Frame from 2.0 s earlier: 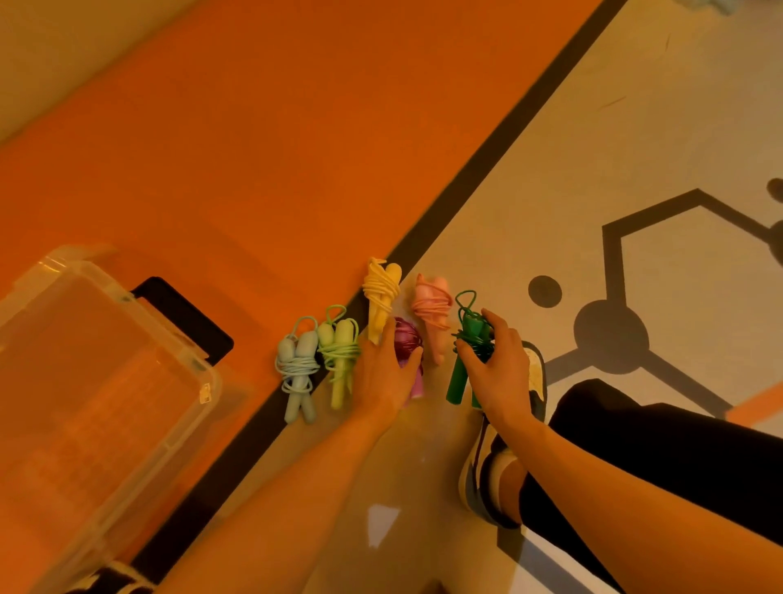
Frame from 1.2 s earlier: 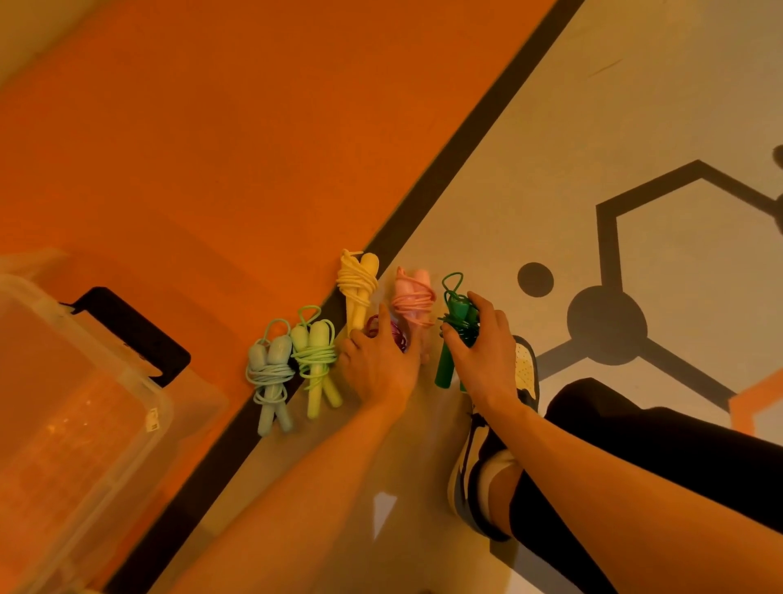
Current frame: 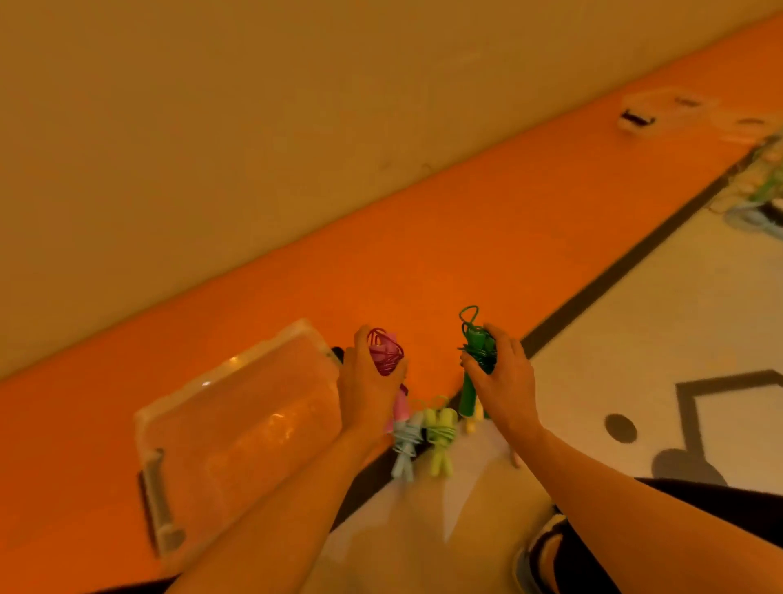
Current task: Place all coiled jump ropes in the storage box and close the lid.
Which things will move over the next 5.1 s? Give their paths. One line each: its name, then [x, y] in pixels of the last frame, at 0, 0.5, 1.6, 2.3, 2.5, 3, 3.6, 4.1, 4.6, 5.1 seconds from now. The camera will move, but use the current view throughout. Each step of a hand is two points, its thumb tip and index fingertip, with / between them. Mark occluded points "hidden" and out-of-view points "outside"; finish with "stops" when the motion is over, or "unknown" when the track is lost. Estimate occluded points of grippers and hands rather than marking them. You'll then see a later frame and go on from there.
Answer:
dark green jump rope: [477, 359] [266, 402] [255, 440] [262, 449] stops
magenta jump rope: [388, 361] [193, 443] [225, 448] [225, 447] [222, 447] [229, 465] stops
yellow jump rope: [473, 416] [473, 416] [473, 416] [473, 416] [473, 416] [473, 416] [473, 416] [473, 416] [477, 385] [477, 361]
pink jump rope: [514, 412] [514, 412] [514, 412] [514, 412] [514, 412] [514, 412] [514, 412] [514, 412] [512, 409] [525, 380]
left hand: [407, 358]/[372, 325] [217, 431]/[172, 425] [233, 446]/[212, 441] [230, 439]/[217, 440] [225, 438]/[215, 440] [203, 424]/[188, 419] [254, 362]/[233, 345] [460, 364]/[440, 340] [488, 400]/[480, 368] [489, 374]/[484, 351]
right hand: [462, 354]/[483, 325] [243, 404]/[257, 372] [240, 440]/[252, 415] [241, 449]/[257, 413] [255, 450]/[268, 407] [247, 437]/[257, 400] [268, 377]/[282, 332] [494, 361]/[510, 340] [506, 400]/[517, 393] [513, 376]/[529, 367]

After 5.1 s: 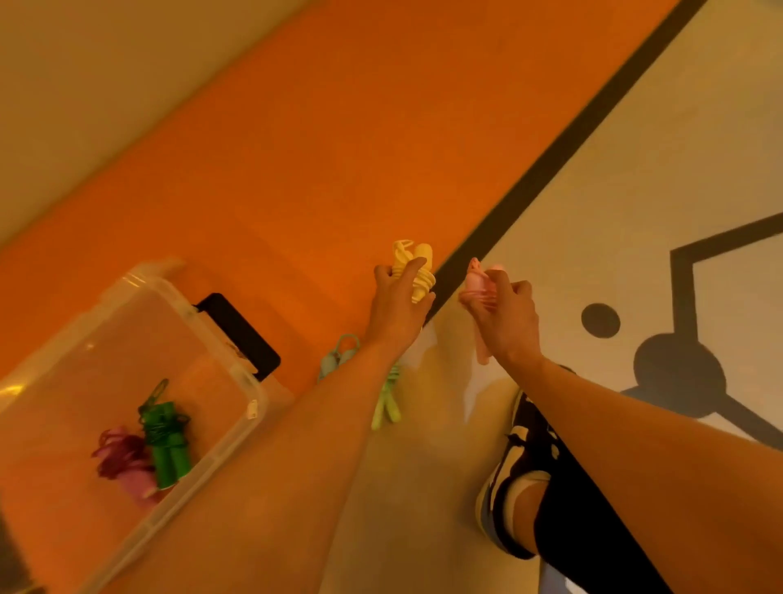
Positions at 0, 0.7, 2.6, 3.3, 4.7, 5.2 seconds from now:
dark green jump rope: [165, 438] [165, 438] [165, 438] [165, 438] [150, 435] [150, 441]
yellow jump rope: [416, 274] outside [182, 387] [187, 388] [181, 396] [181, 396]
pink jump rope: [481, 294] [107, 242] [205, 358] [203, 356] [224, 360] [224, 360]
left hand: [432, 294]/[423, 260] [33, 327]/outside [202, 393]/[183, 378] [205, 396]/[180, 362] [135, 447]/[128, 415] [81, 424]/[72, 395]
right hand: [464, 293]/[486, 274] [69, 270]/[111, 177] [209, 368]/[201, 340] [209, 371]/[192, 344] [158, 431]/[138, 427] [114, 404]/[122, 376]

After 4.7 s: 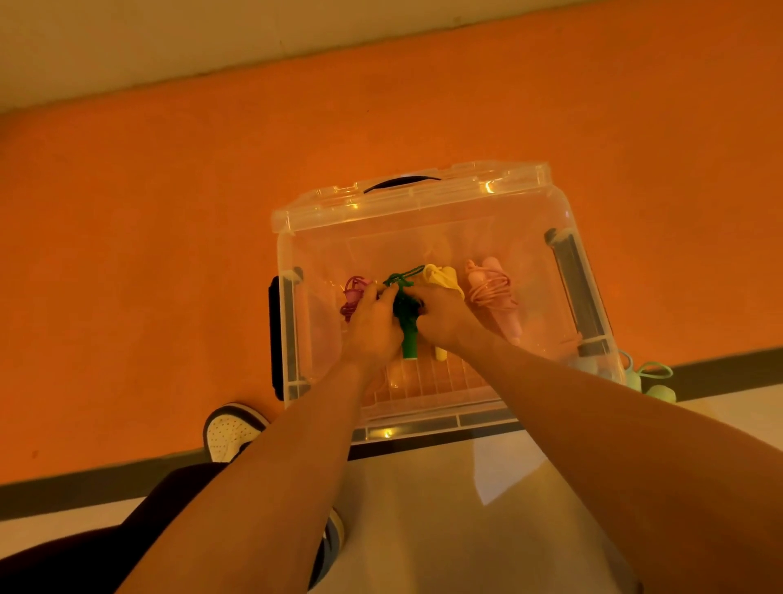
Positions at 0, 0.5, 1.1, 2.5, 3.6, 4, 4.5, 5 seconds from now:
light blue jump rope: [616, 384] [616, 384] [616, 384] [628, 395] [483, 244] [380, 303] [381, 322] [391, 339]
light green jump rope: [655, 389] [655, 389] [655, 389] [663, 412] [606, 264] [437, 301] [421, 329] [424, 338]
left hand: [389, 315]/[394, 283] [420, 280]/[420, 247] outside [620, 406]/[644, 365] [483, 273]/[491, 183] [384, 320]/[375, 267] [387, 342]/[379, 292] [397, 347]/[380, 320]
right hand: [425, 319]/[401, 299] [457, 283]/[460, 257] outside [653, 414]/[669, 389] [581, 285]/[611, 220] [427, 312]/[436, 270] [412, 343]/[416, 301] [426, 360]/[426, 316]

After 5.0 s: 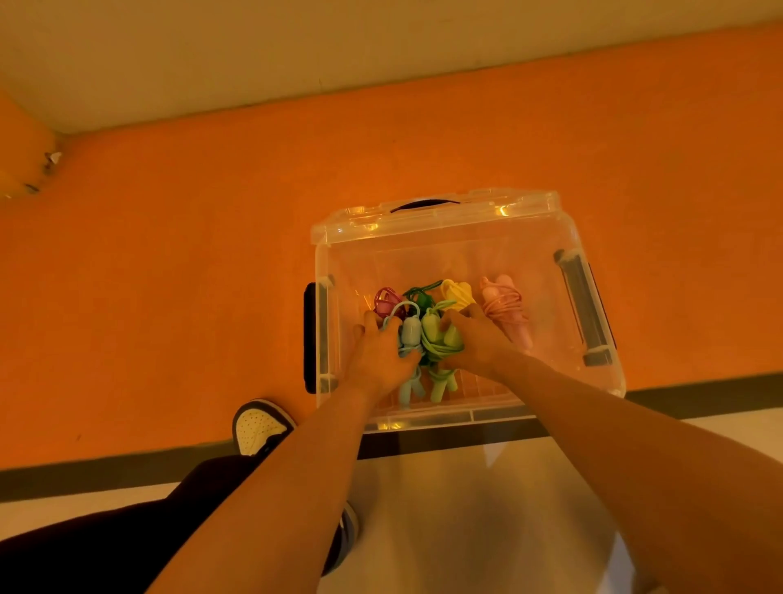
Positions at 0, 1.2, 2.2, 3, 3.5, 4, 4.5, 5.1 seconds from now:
clear box lid with black handle: [428, 208] [428, 208] [428, 204] [438, 186] [462, 271] [463, 323] stops
left hand: [416, 353]/[400, 328] [390, 247]/[366, 205] [373, 234]/[369, 224] [375, 246]/[369, 229] [390, 366]/[389, 339] [394, 426]/[395, 413] [440, 350]/[411, 288] [404, 355]/[362, 285]
right hand: [441, 366]/[443, 326] [467, 249]/[486, 199] [475, 214]/[479, 202] [492, 223]/[498, 204] [533, 347]/[531, 321] [527, 414]/[526, 385] [484, 349]/[500, 284] [437, 339]/[453, 276]

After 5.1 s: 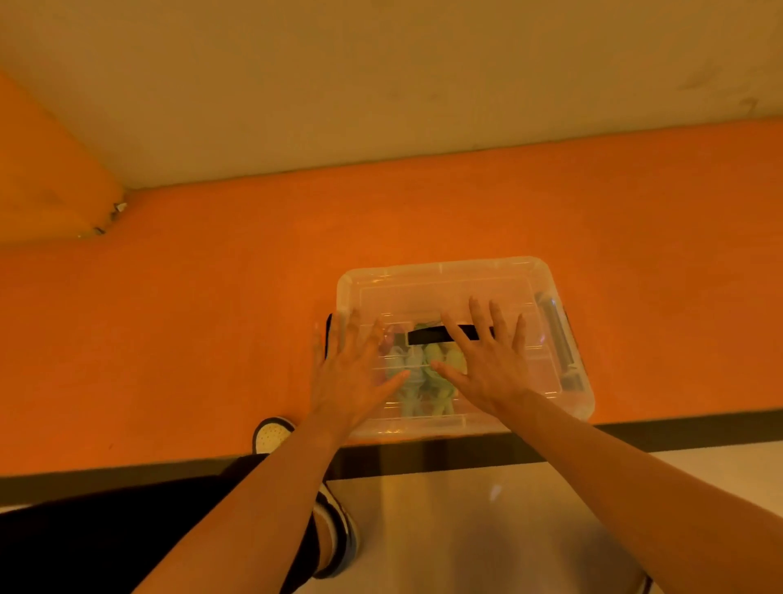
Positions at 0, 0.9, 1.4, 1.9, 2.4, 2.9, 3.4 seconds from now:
clear box lid with black handle: [453, 343] [453, 343] [457, 342] [456, 343] [468, 343] [460, 341] [458, 340]
left hand: [407, 369]/[376, 312] [404, 392]/[365, 317] [408, 385]/[373, 314] [504, 374]/[474, 306] [511, 375]/[481, 310] [490, 377]/[461, 310] [490, 373]/[463, 307]
right hand: [435, 356]/[449, 308] [412, 357]/[426, 313] [415, 357]/[427, 311] [523, 353]/[553, 305] [534, 359]/[572, 307] [492, 357]/[551, 300] [495, 351]/[539, 312]

